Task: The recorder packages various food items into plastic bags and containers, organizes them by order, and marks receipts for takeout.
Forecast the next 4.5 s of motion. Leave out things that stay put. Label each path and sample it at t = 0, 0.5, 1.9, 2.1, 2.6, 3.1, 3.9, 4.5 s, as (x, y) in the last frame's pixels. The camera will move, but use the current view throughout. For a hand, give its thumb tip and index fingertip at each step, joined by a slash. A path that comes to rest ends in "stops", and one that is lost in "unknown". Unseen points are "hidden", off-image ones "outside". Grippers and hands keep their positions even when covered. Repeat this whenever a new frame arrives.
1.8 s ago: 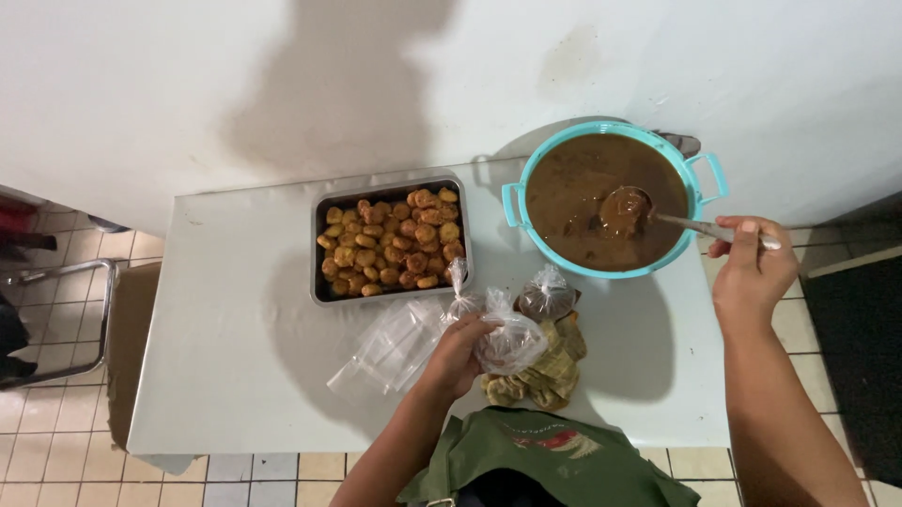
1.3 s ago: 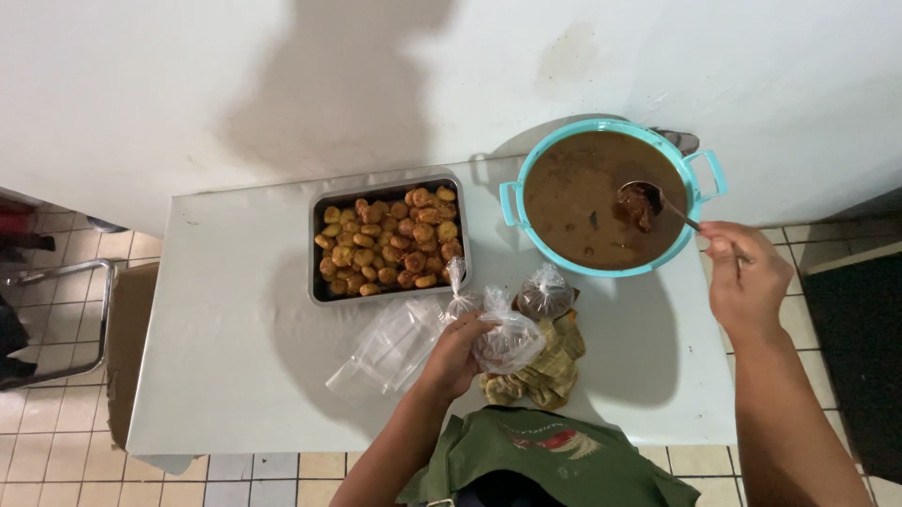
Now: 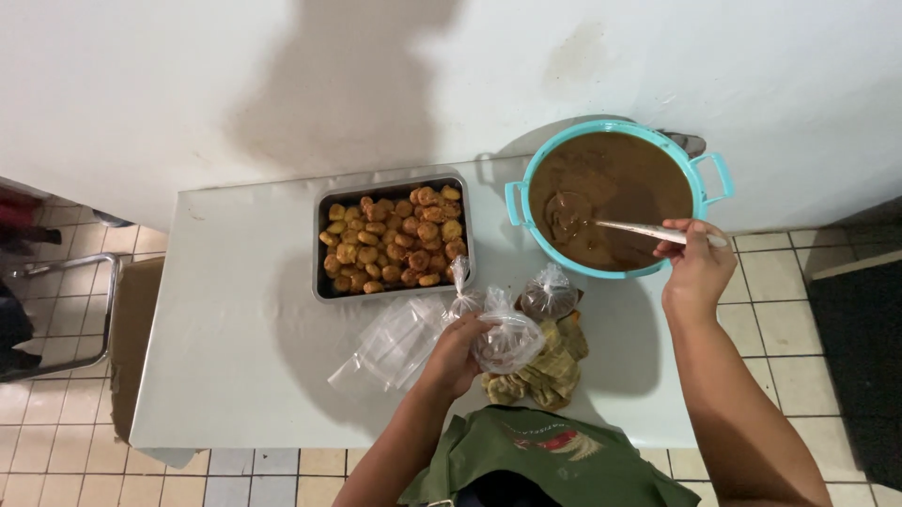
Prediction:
metal ladle: (620, 225) (641, 224) (659, 217) (662, 219) (664, 184) (681, 213) (657, 202) (635, 193)
clear plastic sauce bag: (509, 341) (508, 323) (517, 250) (518, 252) (513, 256) (498, 266) stops
left hand: (484, 323)/(497, 314) (485, 306)/(490, 306) (497, 232)/(499, 235) (500, 235)/(504, 237) (493, 241)/(495, 243) (477, 255)/(481, 256) (476, 260)/(480, 260) (476, 262)/(477, 262)
right hand: (699, 222)/(680, 225) (716, 226)/(698, 228) (697, 247)/(690, 240) (704, 244)/(694, 238) (659, 222)/(658, 215) (720, 196)/(700, 203) (717, 211)/(702, 210) (674, 181)/(661, 187)

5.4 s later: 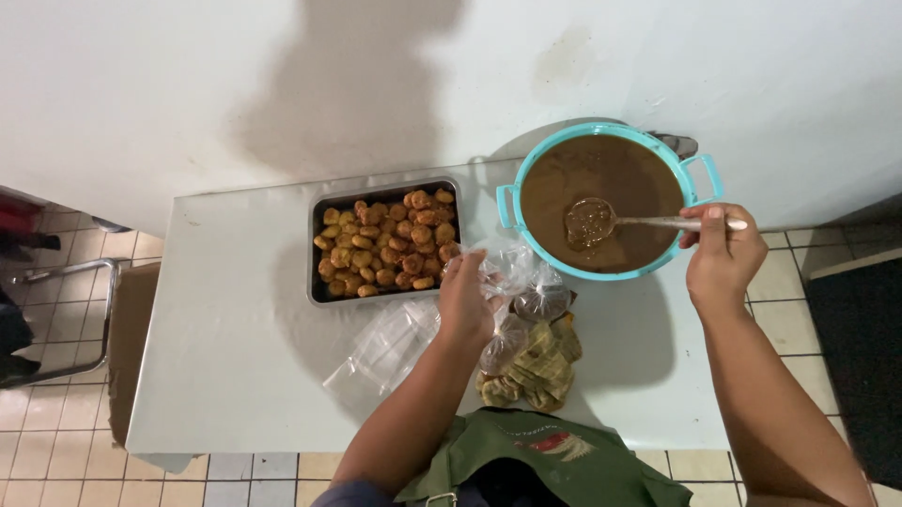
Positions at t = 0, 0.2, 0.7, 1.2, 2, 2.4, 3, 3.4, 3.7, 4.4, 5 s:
metal ladle: (641, 221) (671, 215) (631, 218) (705, 190) (673, 220) (703, 183) (637, 211) (670, 204) (667, 254) (664, 268) (664, 268)
clear plastic sauce bag: (505, 272) (518, 249) (593, 213) (547, 194) (534, 207) (565, 208) (592, 189) (549, 230) (502, 339) (430, 368) (357, 388)
left hand: (479, 255)/(480, 258) (498, 228)/(501, 231) (566, 180)/(582, 180) (517, 172)/(534, 173) (505, 185)/(519, 178) (540, 180)/(553, 175) (549, 154)/(582, 150) (537, 197)/(548, 201) (514, 324)/(505, 315) (407, 377)/(394, 364) (405, 401)/(384, 357)
right hand: (716, 203)/(699, 212) (769, 194)/(751, 202) (681, 263)/(678, 257) (820, 210)/(806, 207) (730, 208)/(711, 213) (823, 165)/(805, 169) (677, 306)/(682, 305) (741, 216)/(731, 220) (707, 267)/(725, 262) (455, 337)/(462, 334) (336, 392)/(328, 377)

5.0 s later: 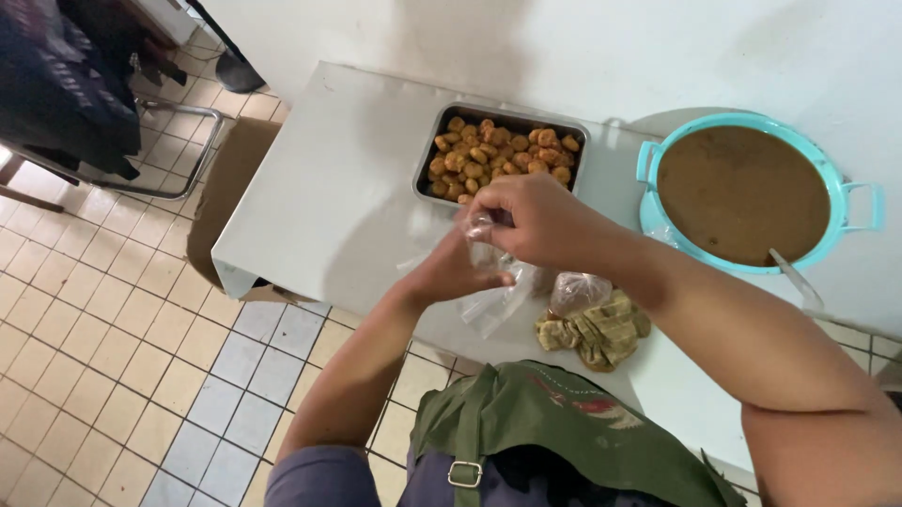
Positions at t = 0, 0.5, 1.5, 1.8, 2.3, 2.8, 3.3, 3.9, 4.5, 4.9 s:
clear plastic sauce bag: (488, 242) (516, 248) (561, 270) (543, 264) (557, 319) (615, 310) (641, 287) (634, 302) (687, 310) (608, 348)
knotted bag of brown sauce: (641, 266) (641, 266) (641, 266) (641, 266) (641, 266) (641, 266) (641, 266) (621, 268) (660, 255) (588, 284)
knotted bag of brown sauce: (578, 292) (578, 292) (578, 292) (578, 292) (578, 292) (578, 292) (578, 292) (578, 292) (598, 269) (481, 339)
knotted bag of brown sauce: (548, 253) (548, 253) (548, 253) (548, 253) (548, 253) (548, 253) (548, 253) (565, 254) (552, 247) (449, 348)
left hand: (515, 277)/(516, 229) (531, 243)/(522, 239) (539, 250)/(539, 187) (544, 257)/(523, 217) (557, 302)/(558, 291) (607, 302)/(610, 298) (585, 245)/(550, 208) (596, 287)/(577, 257) (584, 257)/(598, 243) (403, 312)/(430, 334)
right hand: (481, 229)/(474, 217) (564, 258)/(572, 253) (553, 264)/(551, 254) (546, 275)/(554, 262) (572, 317)/(567, 291) (639, 283)/(635, 275) (663, 259)/(659, 270) (618, 277)/(620, 253) (712, 254)/(707, 262) (629, 280)/(620, 292)

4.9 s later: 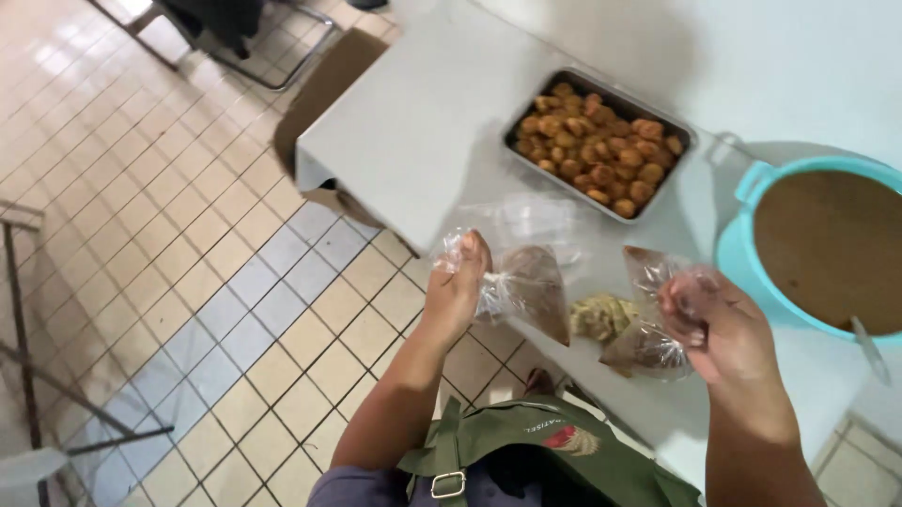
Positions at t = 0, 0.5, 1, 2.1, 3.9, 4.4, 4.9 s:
clear plastic sauce bag: (651, 342) (216, 496) outside outside hidden outside outside
left hand: (471, 238)/(485, 270) (189, 484)/(197, 474) outside outside outside outside outside
right hand: (700, 284)/(685, 293) (235, 495)/(208, 445) outside outside unknown

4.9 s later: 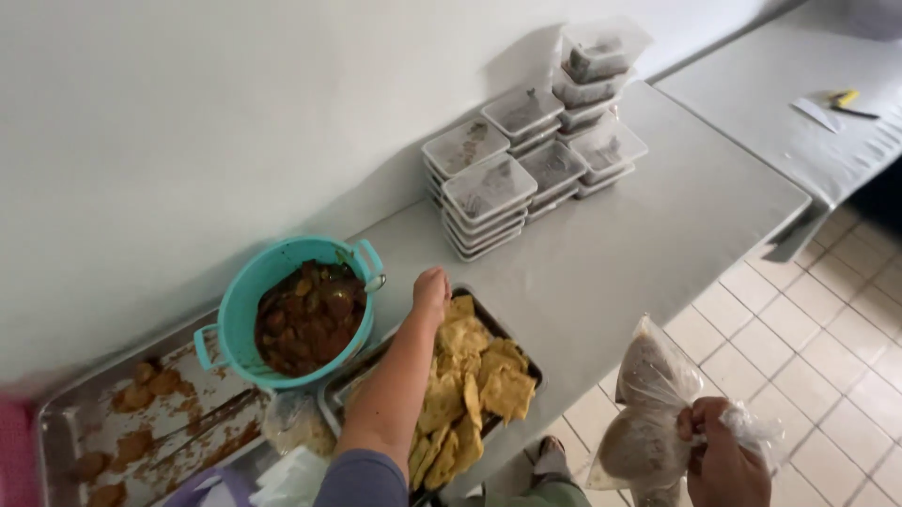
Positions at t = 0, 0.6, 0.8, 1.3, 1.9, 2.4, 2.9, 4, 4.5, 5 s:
clear plastic sauce bag: (651, 415) (633, 257) (628, 244) (621, 256) (615, 253) (551, 314) (451, 409) outside outside outside
stack of clear lidded food containers: (488, 204) (475, 221) (477, 218) (485, 212) (498, 211) (500, 244) outside hidden hidden hidden
left hand: (443, 270)/(442, 277) (459, 272)/(455, 276) (468, 267)/(464, 269) (470, 265)/(455, 264) (472, 261)/(451, 255) (461, 294)/(457, 286) outside unknown
right hand: (716, 398)/(697, 414) (653, 232)/(654, 248) (646, 218)/(648, 233) (636, 231)/(639, 245) (631, 229)/(632, 243) unknown

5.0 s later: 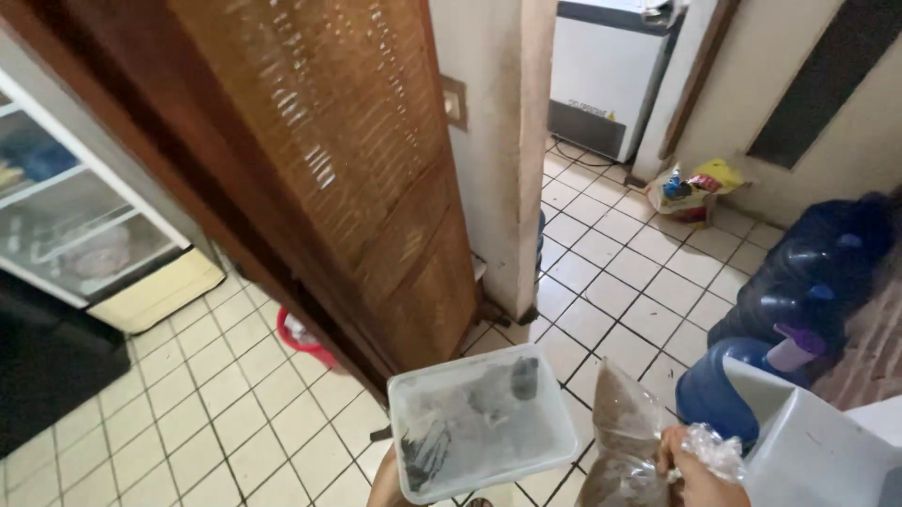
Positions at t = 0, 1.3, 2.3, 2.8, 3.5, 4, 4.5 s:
clear plastic sauce bag: (631, 444) (680, 43) outside outside outside outside outside
stack of clear lidded food containers: (482, 422) (613, 63) (502, 2) outside outside outside outside
left hand: (415, 425)/(433, 415) (580, 69)/(585, 68) (483, 5)/(484, 10) unknown
right hand: (671, 430)/(663, 442) (699, 24)/(695, 32) outside outside outside outside outside

